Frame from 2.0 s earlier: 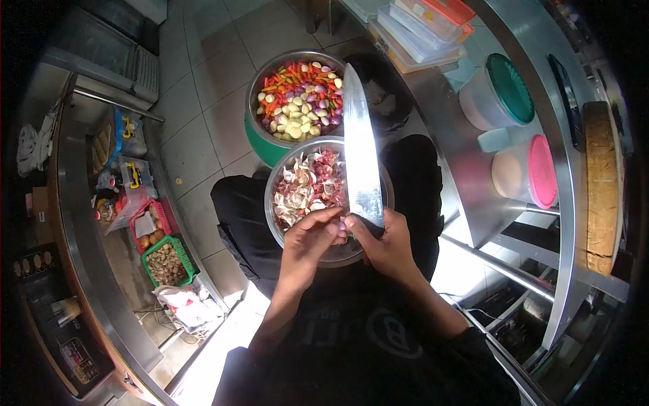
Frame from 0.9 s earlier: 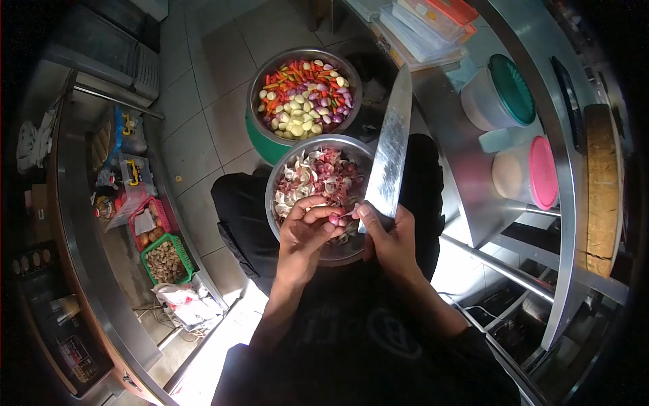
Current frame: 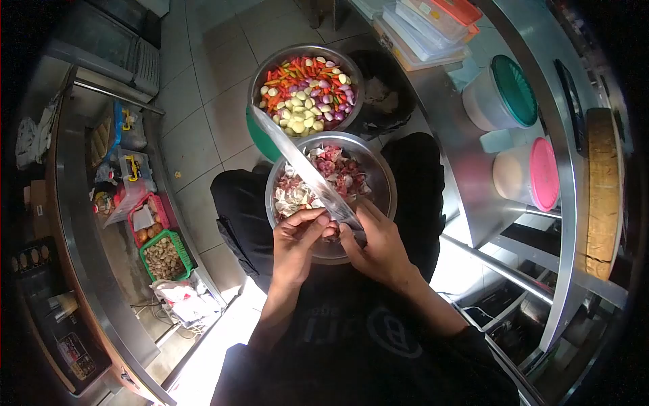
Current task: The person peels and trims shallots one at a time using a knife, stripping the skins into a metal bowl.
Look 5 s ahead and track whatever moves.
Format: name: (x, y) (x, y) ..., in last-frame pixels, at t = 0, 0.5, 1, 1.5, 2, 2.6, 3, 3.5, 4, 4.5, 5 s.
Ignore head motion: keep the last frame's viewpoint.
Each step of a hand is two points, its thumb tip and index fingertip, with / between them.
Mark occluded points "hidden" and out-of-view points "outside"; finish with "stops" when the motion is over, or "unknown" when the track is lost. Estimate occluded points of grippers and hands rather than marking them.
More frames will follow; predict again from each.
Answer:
large chef's knife: (315, 181) (334, 170) (376, 169) (393, 164) (389, 161) (379, 167) (366, 172) (339, 173) (332, 177) (330, 185) (359, 167)
small purple shallot: (331, 226) (335, 220) (318, 117) hidden hidden hidden hidden hidden hidden hidden hidden
left hand: (321, 222)/(323, 209) (333, 222)/(328, 204) (322, 124)/(313, 111) (354, 193)/(358, 179) (359, 192)/(358, 171) (323, 209)/(322, 199) (330, 224)/(330, 203) (334, 225)/(334, 207) (340, 223)/(338, 210) (344, 228)/(344, 217) (334, 222)/(334, 210)
right hand: (345, 228)/(350, 212) (351, 222)/(354, 206) (372, 217)/(372, 212) (391, 206)/(392, 200) (390, 209)/(390, 201) (379, 213)/(380, 205) (373, 219)/(375, 211) (357, 230)/(357, 214) (356, 231)/(358, 216) (353, 233)/(359, 214) (357, 228)/(360, 212)

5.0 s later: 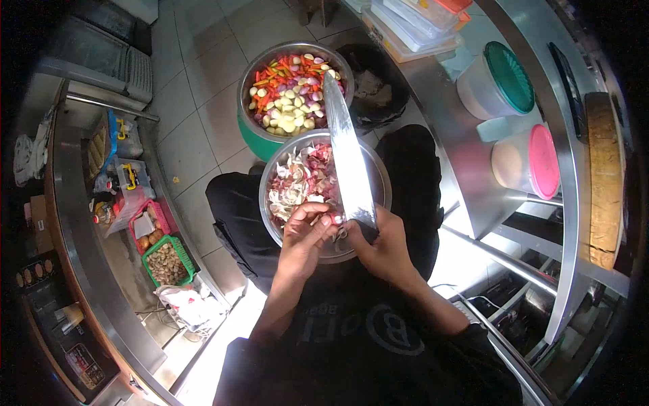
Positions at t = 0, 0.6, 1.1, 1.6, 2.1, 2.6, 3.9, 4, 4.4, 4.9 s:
large chef's knife: (350, 164) (348, 165) (332, 170) (347, 160) (345, 162) (315, 180) (347, 161) (332, 169) (306, 192) (317, 175)
small purple shallot: (335, 218) (331, 215) (320, 210) (328, 216) (324, 215) (332, 221) (317, 224) (320, 221) (320, 221) (326, 221)
left hand: (327, 221)/(326, 209) (332, 226)/(331, 210) (321, 221)/(318, 203) (326, 223)/(323, 208) (322, 220)/(319, 206) (328, 221)/(325, 216) (322, 236)/(318, 216) (324, 235)/(319, 212) (323, 232)/(319, 215) (328, 231)/(324, 215)
right hand: (350, 226)/(353, 210) (347, 227)/(349, 215) (343, 219)/(350, 205) (345, 215)/(352, 208) (353, 214)/(358, 205) (340, 230)/(343, 212) (354, 210)/(360, 202) (348, 219)/(353, 207) (339, 235)/(343, 221) (346, 224)/(351, 211)

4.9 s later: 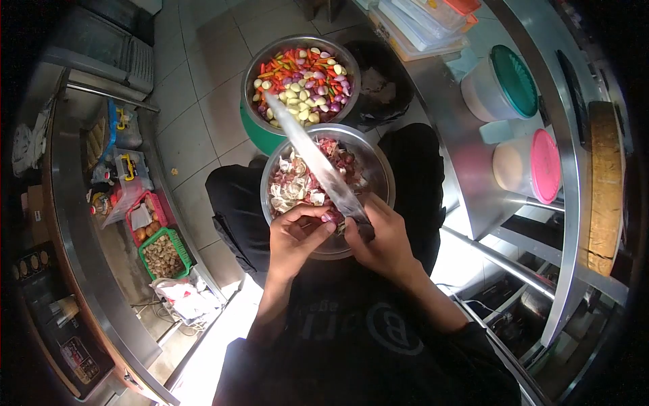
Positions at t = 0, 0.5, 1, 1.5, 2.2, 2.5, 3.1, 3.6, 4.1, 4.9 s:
large chef's knife: (322, 170) (307, 187) (329, 166) (314, 180) (310, 183) (315, 178) (332, 162) (336, 163) (357, 158) (379, 160)
left hand: (331, 227)/(327, 210) (332, 228)/(326, 213) (331, 228)/(331, 208) (331, 227)/(328, 210) (331, 228)/(330, 212) (333, 228)/(333, 210) (333, 226)/(334, 206) (326, 219)/(328, 201) (315, 212)/(321, 197) (329, 200)/(330, 190)
right hand: (350, 221)/(356, 207) (342, 230)/(347, 216) (351, 219)/(361, 208) (345, 230)/(352, 216) (346, 230)/(352, 214) (347, 229)/(353, 212) (350, 222)/(355, 208) (352, 219)/(359, 205) (361, 213)/(366, 202) (377, 209)/(381, 201)

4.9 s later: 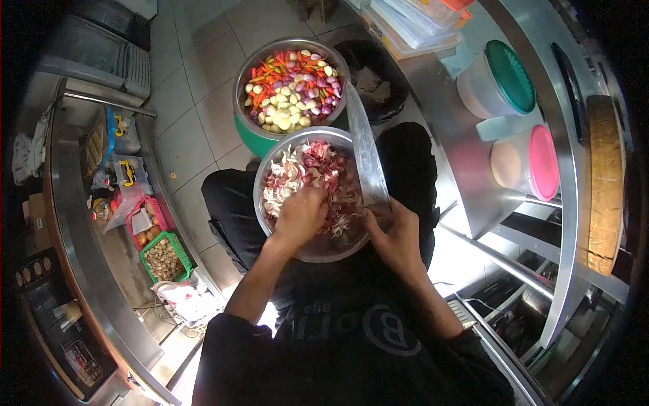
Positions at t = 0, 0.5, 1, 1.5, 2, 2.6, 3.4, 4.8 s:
large chef's knife: (368, 162) (351, 168) (350, 170) (339, 167) (333, 168) (339, 165) (337, 170) (338, 160)
left hand: (321, 203)/(322, 192) (321, 216)/(324, 200) (333, 218)/(331, 209) (333, 220)/(330, 206) (333, 217)/(328, 207) (340, 218)/(338, 207) (325, 212)/(325, 201) (334, 215)/(333, 207)
right hand: (367, 212)/(371, 204) (361, 219)/(362, 209) (357, 218)/(360, 204) (350, 221)/(356, 207) (349, 225)/(356, 201) (352, 222)/(361, 207) (349, 222)/(353, 213) (343, 220)/(356, 205)

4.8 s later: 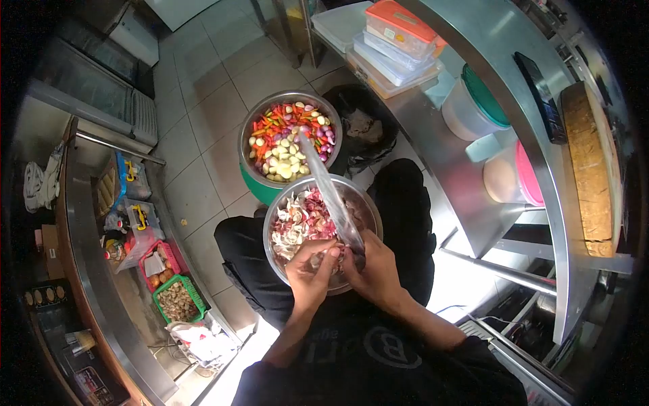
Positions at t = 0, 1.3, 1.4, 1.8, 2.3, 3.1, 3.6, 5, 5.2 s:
large chef's knife: (334, 203) (334, 208) (327, 212) (322, 210) (334, 203) (350, 202) (354, 200) (355, 206) (357, 206)
small purple shallot: (339, 249) (332, 254) (331, 255) (334, 256) (334, 252) (331, 250) (332, 250) (327, 257) (323, 260)
left hand: (334, 251)/(333, 244) (325, 257)/(325, 243) (327, 257)/(326, 244) (330, 260)/(330, 246) (333, 257)/(331, 248) (333, 258)/(335, 249) (335, 260)/(336, 249) (321, 257)/(326, 248) (311, 259)/(323, 251)
right hand: (343, 254)/(353, 240) (347, 254)/(352, 242) (343, 260)/(347, 240) (342, 259)/(344, 243) (343, 256)/(346, 242) (346, 257)/(348, 250) (344, 255)/(346, 251) (342, 257)/(343, 258) (341, 256)/(343, 258)

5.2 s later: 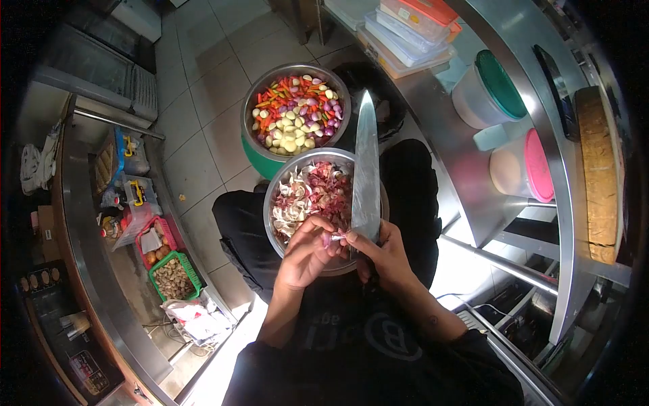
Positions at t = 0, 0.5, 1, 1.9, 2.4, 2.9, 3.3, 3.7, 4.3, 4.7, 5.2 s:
large chef's knife: (367, 183) (376, 169) (332, 185) (335, 184) (342, 176) (354, 170) (338, 183) (348, 181) (333, 188) (340, 181) (336, 183)
left hand: (315, 237)/(328, 228) (318, 231)/(323, 224) (326, 235)/(322, 224) (334, 236)/(330, 225) (328, 236)/(329, 223) (329, 238)/(328, 227) (335, 240)/(332, 228) (340, 243)/(337, 222) (336, 240)/(335, 226) (329, 238)/(335, 228) (332, 233)/(333, 222)
right hand: (348, 234)/(349, 237) (361, 224)/(362, 220) (347, 239)/(353, 217) (353, 237)/(358, 220) (357, 232)/(360, 212) (357, 227)/(361, 216) (348, 239)/(352, 220) (352, 236)/(354, 226) (344, 246)/(350, 220) (347, 243)/(350, 222) (347, 237)/(351, 221)

